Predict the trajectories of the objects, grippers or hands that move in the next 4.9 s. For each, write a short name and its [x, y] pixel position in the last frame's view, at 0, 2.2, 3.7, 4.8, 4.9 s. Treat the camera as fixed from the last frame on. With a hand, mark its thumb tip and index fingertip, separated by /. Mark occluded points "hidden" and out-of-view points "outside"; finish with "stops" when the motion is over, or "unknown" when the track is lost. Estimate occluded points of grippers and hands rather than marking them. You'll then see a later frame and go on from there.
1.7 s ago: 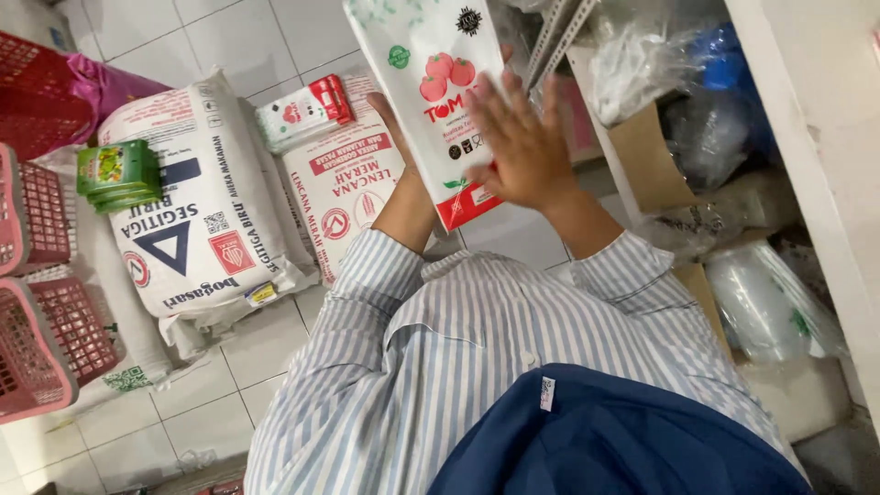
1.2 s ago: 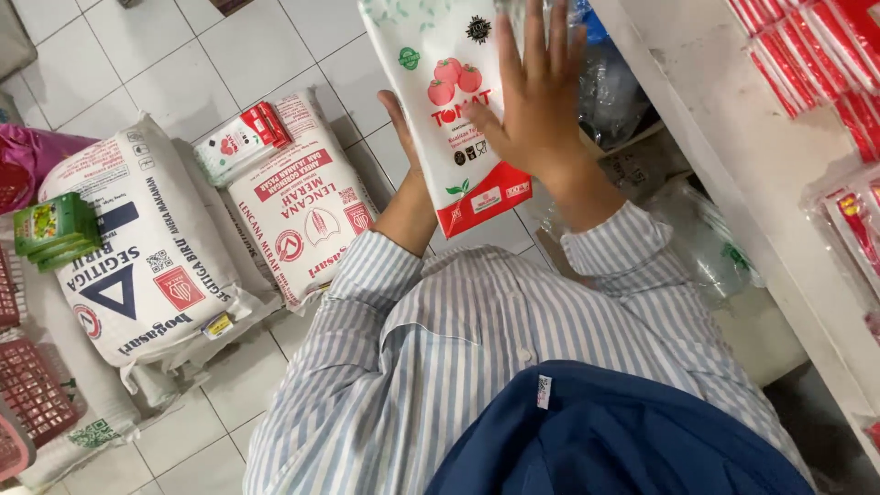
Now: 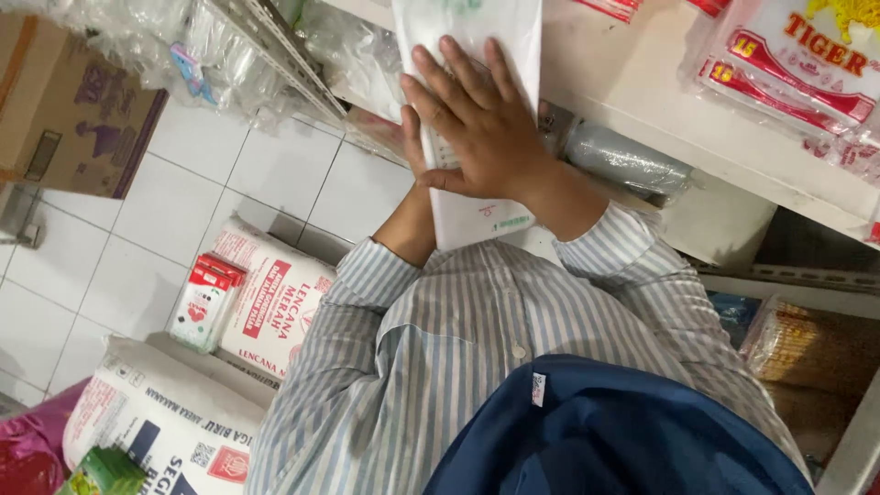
white and red Tomat plastic bag pack: [474, 89] [606, 13] hidden hidden hidden
white and red Tomat plastic bag pack: [205, 304] hidden hidden [217, 377] [213, 373]
left hand: [402, 109]/[452, 70] outside [121, 486]/[171, 476] [157, 477]/[171, 472] [172, 471]/[183, 468]
right hand: [414, 172]/[412, 71] [531, 151]/[530, 141] [237, 296]/[236, 302] [236, 355]/[231, 347] [224, 354]/[210, 341]

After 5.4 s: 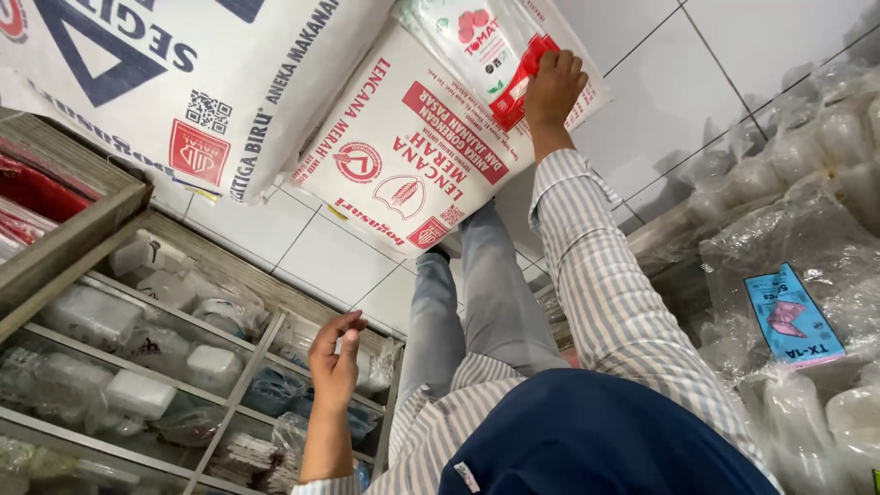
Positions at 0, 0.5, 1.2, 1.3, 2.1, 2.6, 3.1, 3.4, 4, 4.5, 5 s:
white and red Tomat plastic bag pack: [487, 44] [486, 199] outside outside outside outside outside outside outside outside outside
left hand: [355, 327]/[356, 314] [379, 435]/[379, 409] outside outside outside outside outside outside outside outside outside
right hand: [534, 74]/[545, 56] [506, 245]/[511, 220] outside outside outside outside outside outside outside outside outside

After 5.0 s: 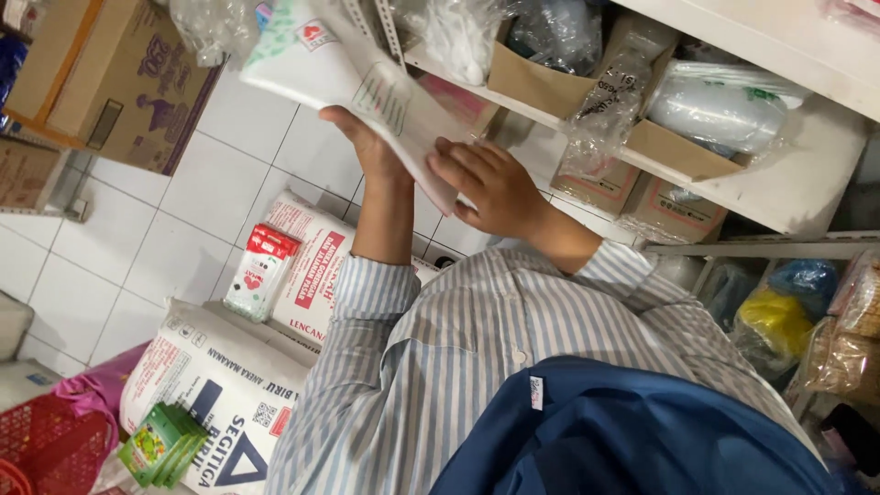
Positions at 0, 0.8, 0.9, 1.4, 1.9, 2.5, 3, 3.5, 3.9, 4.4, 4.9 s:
white and red Tomat plastic bag pack: [369, 94] outside outside outside outside hidden hidden hidden hidden hidden hidden
white and red Tomat plastic bag pack: [261, 272] [261, 272] [261, 272] [261, 272] [261, 272] [261, 272] [261, 272] [261, 272] [261, 272] [234, 335] [186, 343]
left hand: [327, 115]/[369, 62] outside outside outside outside [391, 97]/[375, 45] [161, 383]/[163, 362] [164, 464]/[185, 451] [234, 420]/[256, 416] [257, 406]/[278, 403] [243, 408]/[261, 399]
right hand: [454, 202]/[438, 158] outside outside outside outside [448, 118]/[426, 102] [280, 277]/[264, 278] [270, 316]/[267, 314] [297, 317]/[290, 305] [296, 312]/[291, 305] [274, 318]/[274, 321]

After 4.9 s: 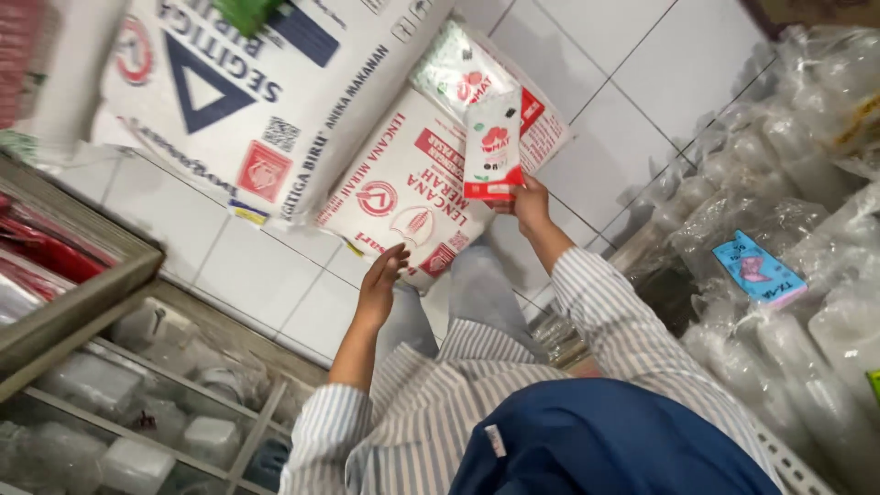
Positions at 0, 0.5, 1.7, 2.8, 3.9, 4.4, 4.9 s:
white and red Tomat plastic bag pack: [492, 143] outside outside outside outside outside outside
left hand: [392, 258]/[402, 245] [341, 415]/[459, 332] outside outside outside outside outside
right hand: [513, 187]/[507, 171] [483, 420]/[481, 384] outside outside outside outside outside

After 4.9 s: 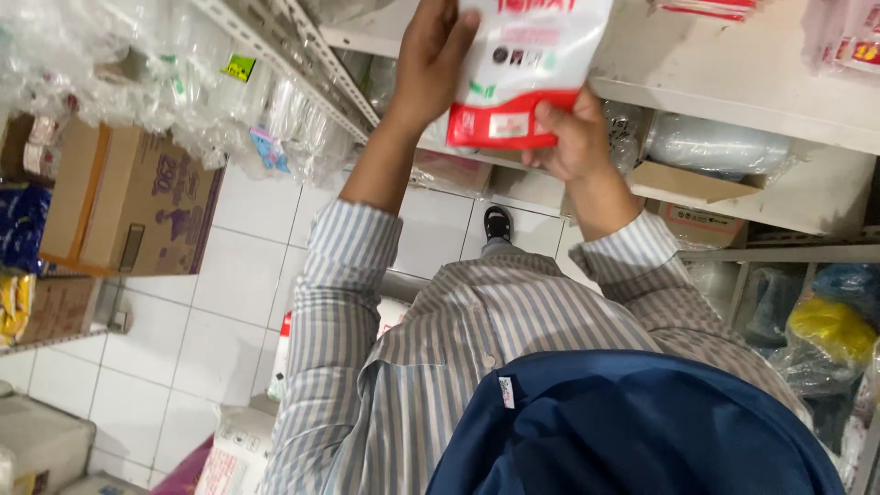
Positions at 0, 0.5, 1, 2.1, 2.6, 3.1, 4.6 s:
white and red Tomat plastic bag pack: [529, 34] outside outside hidden hidden hidden hidden
white and red Tomat plastic bag pack: [282, 355] [282, 355] [282, 355] [282, 355] [282, 355] [299, 377] [271, 457]
left hand: [473, 19]/[477, 3] outside outside [178, 463]/[177, 445] [225, 487]/[229, 492] [314, 456]/[317, 462] outside/[243, 480]
right hand: [544, 103]/[534, 77] [566, 86]/[591, 24] [539, 79]/outside [252, 357]/[228, 359] [283, 401]/[279, 400] [320, 394]/[304, 389] outside

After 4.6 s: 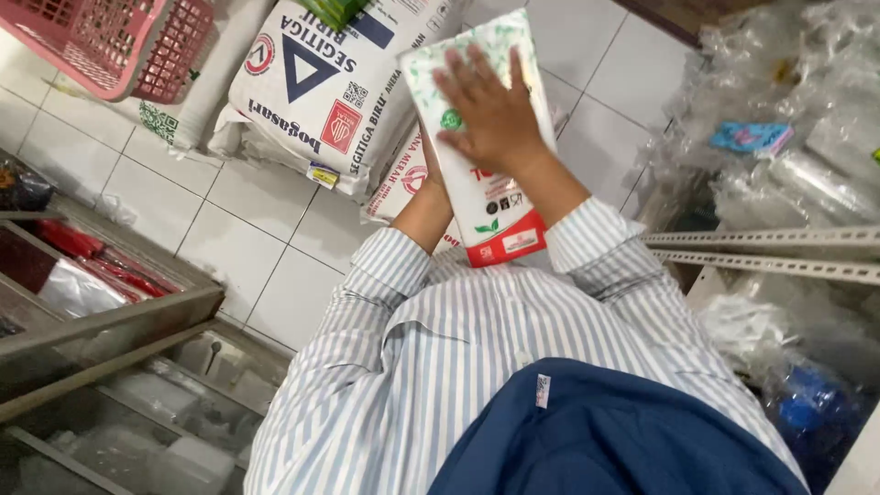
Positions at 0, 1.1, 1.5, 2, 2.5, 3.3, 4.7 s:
white and red Tomat plastic bag pack: [487, 138] [558, 134] [530, 146] [533, 186] [689, 309] outside outside
left hand: [423, 104]/[456, 76] [479, 70]/[545, 66] [577, 102]/[614, 123] [574, 124]/[596, 140] [742, 251]/[751, 241] [770, 368]/[790, 370] [866, 381]/outside
right hand: [441, 138]/[439, 71] [583, 205]/[577, 175] [476, 225]/[482, 165] [498, 272]/[512, 242] [600, 338]/[680, 330] outside [782, 441]/[811, 423]

